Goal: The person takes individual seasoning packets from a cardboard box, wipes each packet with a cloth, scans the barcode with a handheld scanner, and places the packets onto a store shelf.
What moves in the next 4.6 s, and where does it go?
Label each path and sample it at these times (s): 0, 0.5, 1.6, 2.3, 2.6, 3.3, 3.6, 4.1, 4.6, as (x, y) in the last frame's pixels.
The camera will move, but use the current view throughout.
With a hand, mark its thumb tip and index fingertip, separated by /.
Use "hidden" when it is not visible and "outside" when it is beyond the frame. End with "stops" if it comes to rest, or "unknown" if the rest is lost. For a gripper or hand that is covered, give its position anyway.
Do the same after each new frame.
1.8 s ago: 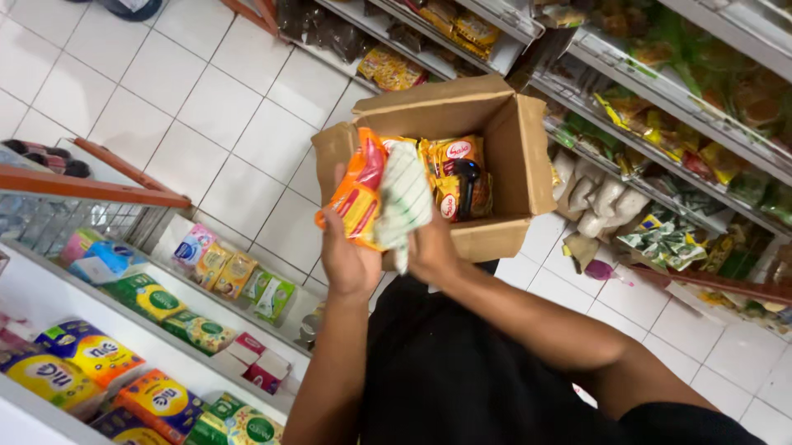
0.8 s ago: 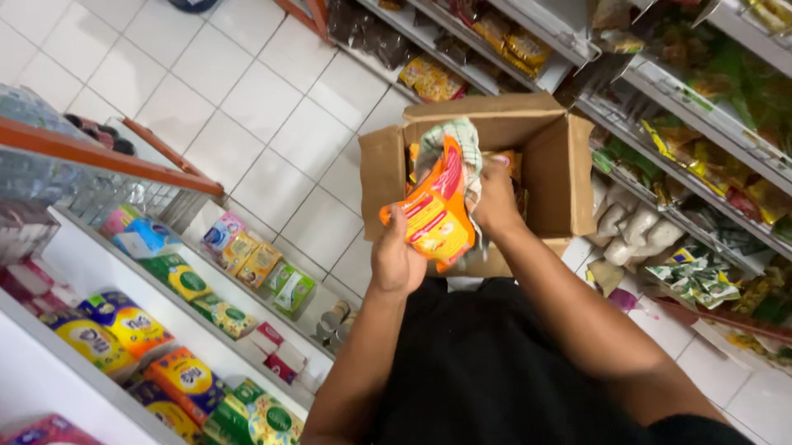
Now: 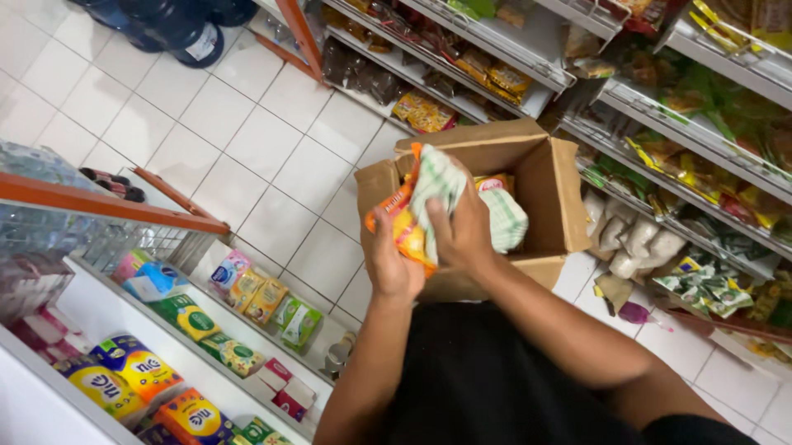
orange Sajiku seasoning packet: (402, 219) (409, 198) (432, 239) (478, 210) (460, 255) (466, 261) (403, 237) (298, 228) (303, 197)
green and white checked cloth: (455, 198) (474, 239) (473, 244) (477, 234) (493, 210) (494, 200) (449, 238) (380, 265) (397, 258)
left hand: (372, 212)/(399, 182) (350, 190)/(382, 161) (398, 227)/(401, 222) (460, 260)/(463, 228) (446, 273)/(459, 234) (428, 269)/(449, 231) (362, 215)/(384, 194) (279, 225)/(291, 207) (272, 192)/(292, 178)
right hand: (437, 205)/(439, 179) (471, 230)/(460, 215) (454, 268)/(454, 254) (491, 262)/(487, 229) (506, 240)/(503, 209) (506, 221)/(490, 212) (454, 268)/(450, 244) (372, 275)/(359, 245) (394, 251)/(408, 228)

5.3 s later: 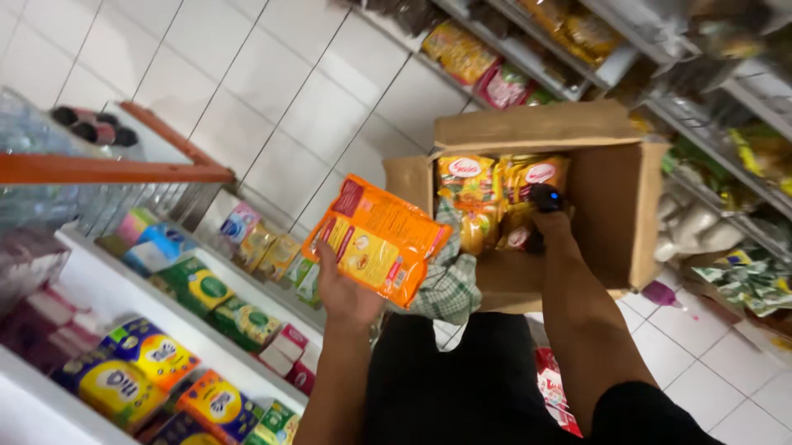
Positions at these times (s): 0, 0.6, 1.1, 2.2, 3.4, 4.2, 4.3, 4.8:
orange Sajiku seasoning packet: (377, 240) (393, 213) (462, 204) (453, 198) (416, 228) (702, 388) (756, 433) outside
black handheld barcode scanner: (544, 201) (523, 207) (498, 279) (497, 276) (537, 212) (516, 261) stops
left hand: (323, 241)/(351, 211) (374, 222)/(384, 198) (437, 211)/(451, 182) (426, 203)/(436, 174) (387, 237)/(407, 216) (696, 384)/(701, 360) (759, 430)/(767, 401) outside
right hand: (526, 200)/(546, 201) (519, 231)/(533, 222) (497, 329)/(510, 299) (498, 324)/(506, 298) (545, 214)/(553, 204) outside outside outside

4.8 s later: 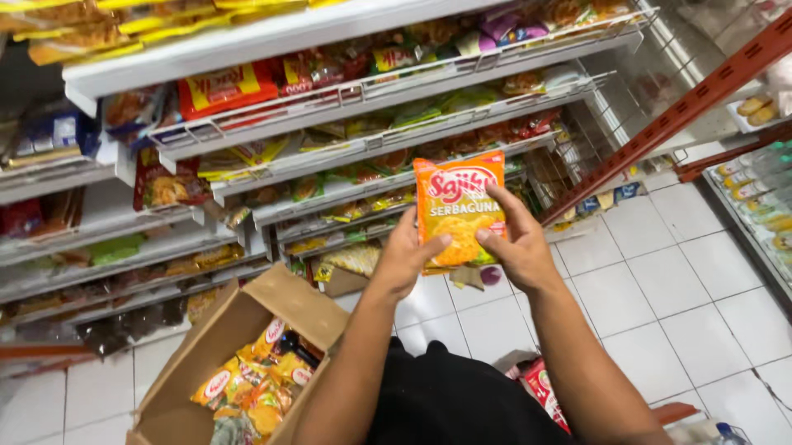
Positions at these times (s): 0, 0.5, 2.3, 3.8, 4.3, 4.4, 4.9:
orange Sajiku seasoning packet: (460, 210) (543, 32) hidden hidden hidden hidden hidden
green and white checked cloth: (230, 431) (230, 431) (230, 431) (365, 316) (293, 368) (284, 383) (279, 409)
yellow Sasa seasoning packet: (223, 387) (223, 387) (223, 387) (223, 387) (189, 377) (187, 388) (205, 398)
left hand: (446, 233)/(434, 199) (432, 165)/(429, 141) (345, 298)/(343, 291) (240, 324)/(236, 337) (193, 382)/(185, 381) (196, 392)/(182, 392) (234, 418)/(205, 403)
right hand: (477, 235)/(486, 188) (566, 58)/(574, 8) (438, 81)/(434, 56) (380, 308)/(392, 297) (306, 358)/(313, 350) (292, 377)/(279, 361) (219, 384)/(209, 367)

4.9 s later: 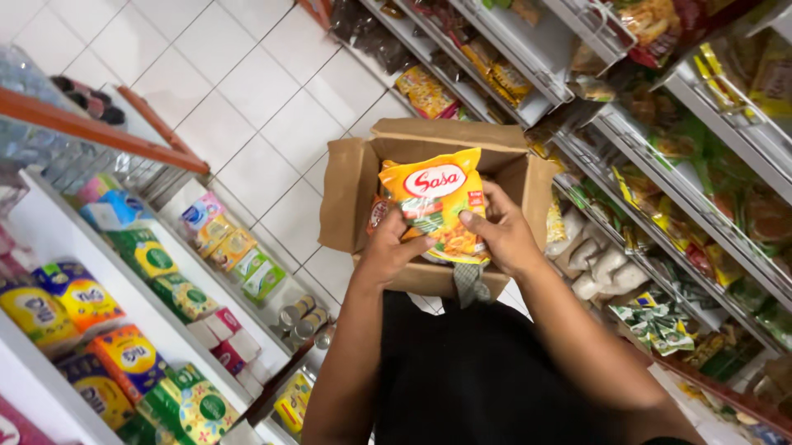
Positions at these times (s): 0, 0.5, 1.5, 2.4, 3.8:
green and white checked cloth: (469, 283) (520, 285) (523, 276) (515, 264) (538, 190)
yellow Sasa seasoning packet: (439, 204) (474, 215) (499, 222) (501, 194) (492, 157)
left hand: (432, 241)/(427, 203) (455, 240)/(460, 213) (474, 211)/(474, 191) (469, 244)/(468, 175) (463, 176)/(490, 171)
right hand: (463, 213)/(461, 187) (506, 248)/(508, 228) (526, 220)/(533, 200) (552, 199)/(537, 165) (482, 229)/(500, 198)

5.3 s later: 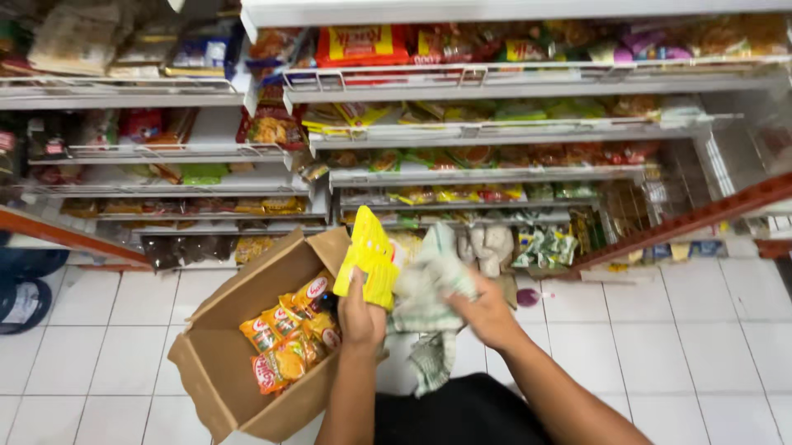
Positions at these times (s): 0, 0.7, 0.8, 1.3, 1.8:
green and white checked cloth: (428, 297) (403, 274) (400, 268) (337, 261) (264, 334)
yellow Sasa seasoning packet: (368, 260) (353, 271) (335, 277) (266, 302) (246, 307)
left hand: (357, 269)/(366, 245) (317, 288)/(352, 252) (292, 299)/(328, 261) (224, 317)/(265, 286) (222, 332)/(255, 308)
right hand: (446, 293)/(438, 275) (408, 242)/(397, 234) (411, 236)/(401, 230) (324, 266)/(321, 262) (289, 341)/(275, 327)

